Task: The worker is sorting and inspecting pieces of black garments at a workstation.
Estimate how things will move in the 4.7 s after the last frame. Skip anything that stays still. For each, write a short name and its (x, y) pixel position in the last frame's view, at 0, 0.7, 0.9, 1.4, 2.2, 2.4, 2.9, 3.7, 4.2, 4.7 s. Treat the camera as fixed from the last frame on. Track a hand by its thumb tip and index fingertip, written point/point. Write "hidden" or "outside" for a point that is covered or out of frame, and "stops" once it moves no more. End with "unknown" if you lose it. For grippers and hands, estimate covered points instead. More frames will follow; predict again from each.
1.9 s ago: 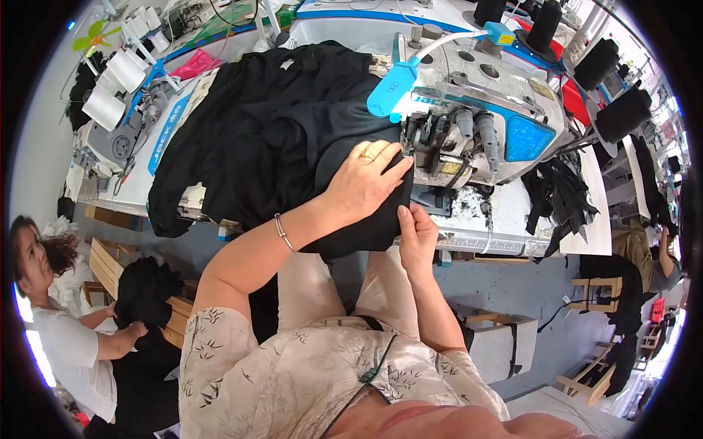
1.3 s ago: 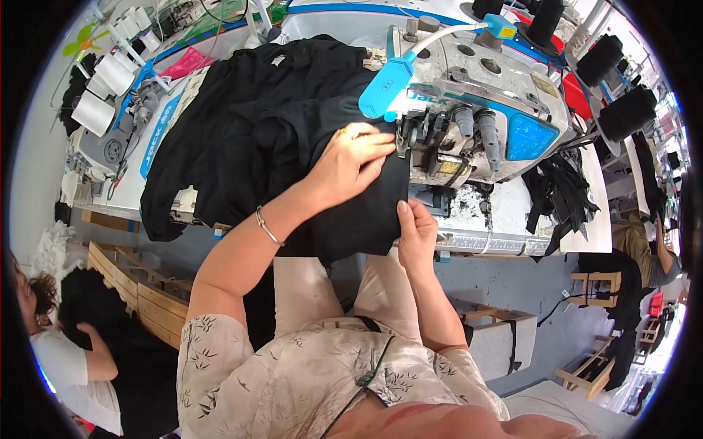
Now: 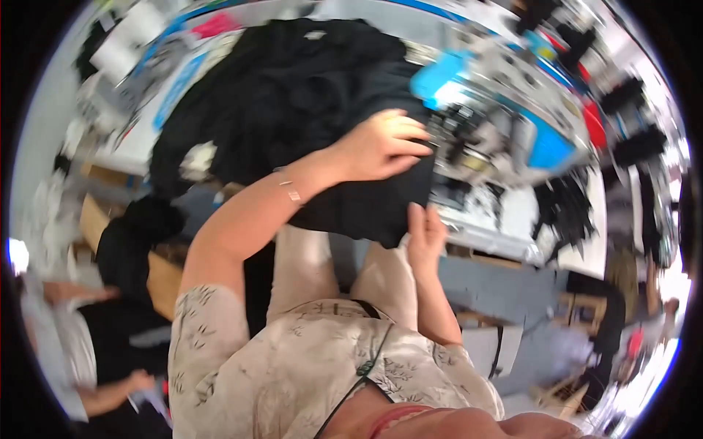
black garment: (335, 126) (377, 116) (344, 107) (367, 137) (361, 105) (328, 103) (367, 117) (251, 305) (259, 281) (259, 281)
black garment: hidden hidden hidden hidden hidden hidden (170, 246) (170, 246) (170, 246) (248, 121)
left hand: (414, 160)/(428, 153) (456, 150)/(462, 150) (442, 157)/(446, 153) (389, 242)/(414, 217) (416, 154)/(440, 155) (418, 116)/(438, 112) (368, 193)/(358, 162) (213, 371)/(210, 368) (295, 199)/(295, 176) (304, 170)/(310, 156)
right hand: (415, 209)/(409, 207) (453, 202)/(452, 198) (437, 206)/(432, 203) (437, 228)/(422, 227) (458, 173)/(440, 177) (439, 183)/(423, 190) (443, 215)/(452, 185) (294, 263)/(282, 254) outside (384, 303)/(342, 268)

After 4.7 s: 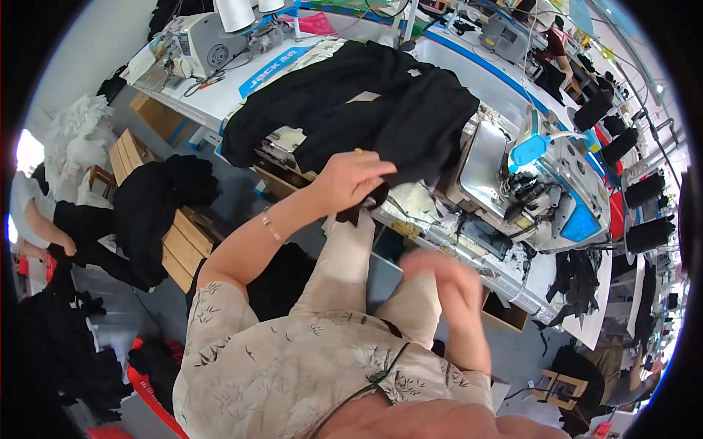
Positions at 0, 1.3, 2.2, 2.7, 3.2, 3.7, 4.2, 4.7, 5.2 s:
black garment: (412, 126) (286, 103) (308, 143) (316, 150) (360, 179) (481, 343) (336, 402) (413, 254) (477, 208)
left hand: (383, 181)/(391, 171) (244, 95)/(244, 89) (290, 197)/(290, 194) (282, 213)/(286, 213) (350, 249)/(358, 236) (419, 220)/(430, 206) (446, 263)/(469, 237) (401, 209)/(409, 204) (477, 178)/(464, 166)
right hand: (459, 296)/(417, 268) (450, 281)/(452, 261) (466, 294)/(476, 273) (439, 297)/(421, 274) (357, 274)/(353, 256) (569, 308)/(559, 311) (485, 238)/(476, 232) (469, 239)/(465, 229) (456, 255)/(448, 247)

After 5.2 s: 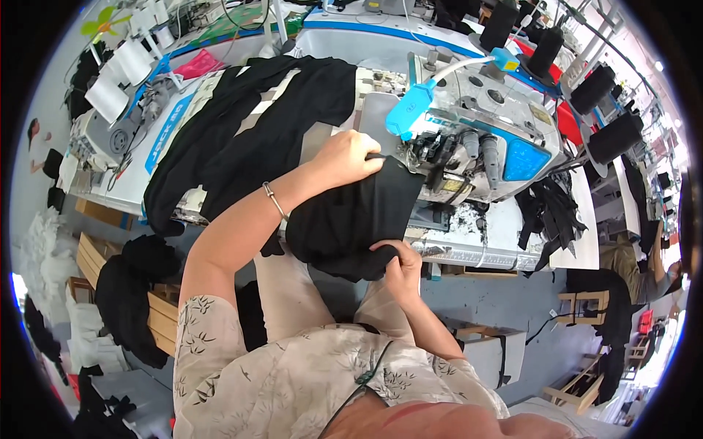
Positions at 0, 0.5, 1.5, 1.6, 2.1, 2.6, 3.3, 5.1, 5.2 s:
black garment: (351, 219) (356, 226) (351, 237) (345, 243) (346, 280) (335, 269) (365, 250) (369, 219) (367, 220)
left hand: (379, 161)/(362, 155) (380, 152)/(364, 150) (325, 266)/(330, 267) (321, 272)/(326, 274) (324, 331)/(330, 324) (334, 314)/(331, 298) (362, 210)/(356, 200) (340, 228)/(342, 213) (339, 227)/(341, 215)
right hand: (387, 252)/(375, 247) (393, 239)/(382, 236) (354, 269)/(352, 273) (348, 283)/(347, 288) (338, 328)/(337, 322) (361, 292)/(352, 297) (387, 265)/(383, 260) (393, 252)/(390, 261) (395, 252)/(394, 264)

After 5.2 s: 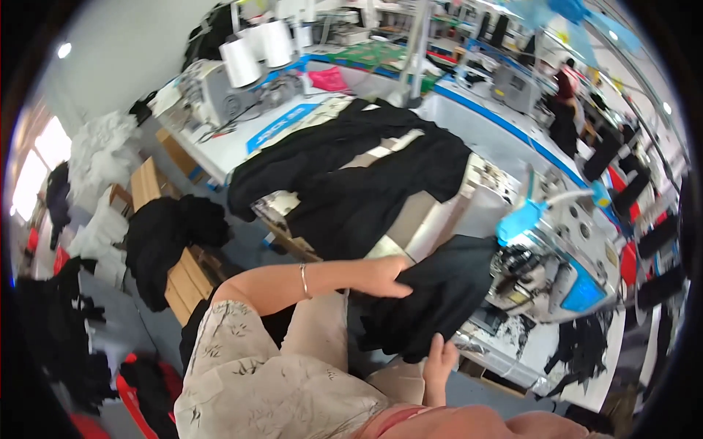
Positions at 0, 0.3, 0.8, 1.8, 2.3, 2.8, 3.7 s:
black garment: (431, 299) (428, 297) (433, 287) (416, 284) stops
left hand: (406, 294)/(410, 284) (405, 303)/(422, 284) (419, 265)/(423, 273) (407, 251)/(418, 251) stops
right hand: (439, 336)/(432, 346) (426, 339)/(423, 331) (469, 323)/(467, 312) (456, 305)/(451, 301) (455, 311)/(449, 305) stops

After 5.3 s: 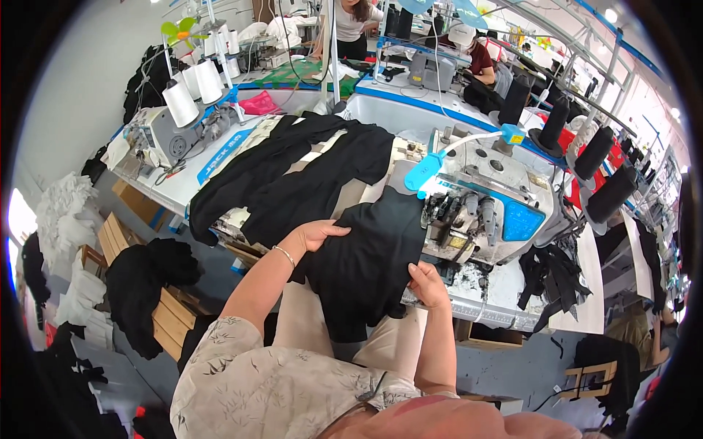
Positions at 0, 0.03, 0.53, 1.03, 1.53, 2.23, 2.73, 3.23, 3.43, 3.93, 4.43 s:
black garment: (368, 261) (367, 261) (367, 262) (365, 261) (367, 260) (382, 252) (380, 262) (368, 258) (369, 261) (376, 243) (382, 241)
left hand: (349, 231)/(360, 231) (350, 230)/(360, 231) (353, 232)/(363, 233) (351, 229)/(361, 232) (350, 229)/(360, 230) (355, 240)/(363, 245) (356, 240)/(362, 246) (341, 254)/(331, 244) (347, 243)/(345, 235) (362, 245)/(372, 230) (341, 260)/(347, 250)
right hand: (409, 265)/(403, 273) (410, 265)/(404, 273) (409, 273)/(402, 267) (409, 266)/(402, 264) (410, 264)/(403, 269) (413, 280)/(406, 283) (412, 284)/(408, 287) (381, 308)/(376, 309) (380, 321)/(377, 324) (408, 275)/(399, 274) (425, 260)/(425, 268)

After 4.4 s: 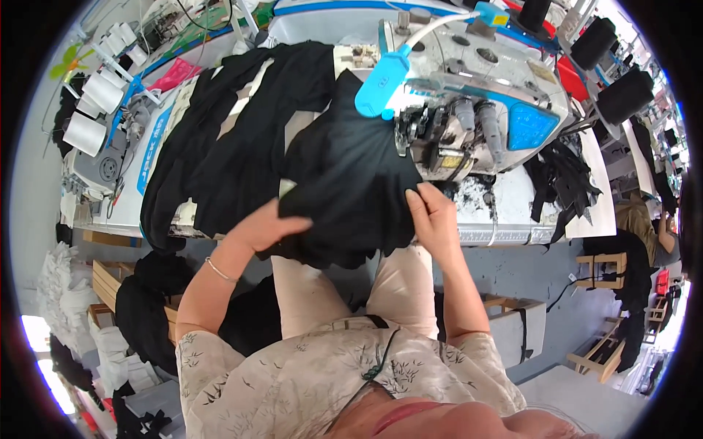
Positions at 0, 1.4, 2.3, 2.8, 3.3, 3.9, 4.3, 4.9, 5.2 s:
black garment: (351, 181) (290, 195) (293, 185) (282, 188) (243, 227) (251, 190) (301, 251) (279, 437) (211, 295)
left hand: (309, 222)/(313, 202) (197, 179)/(198, 169) (365, 195)/(387, 189) (349, 126)/(366, 111) (166, 179)/(178, 166) (326, 240)/(322, 226) (377, 253)/(387, 243) unknown
right hand: (411, 190)/(414, 199) (394, 192)/(398, 209) (405, 190)/(393, 193) (386, 221)/(378, 224) (351, 255)/(349, 238) (327, 213)/(331, 196) (406, 246)/(401, 228) (515, 284)/(523, 268) (446, 203)/(451, 197)

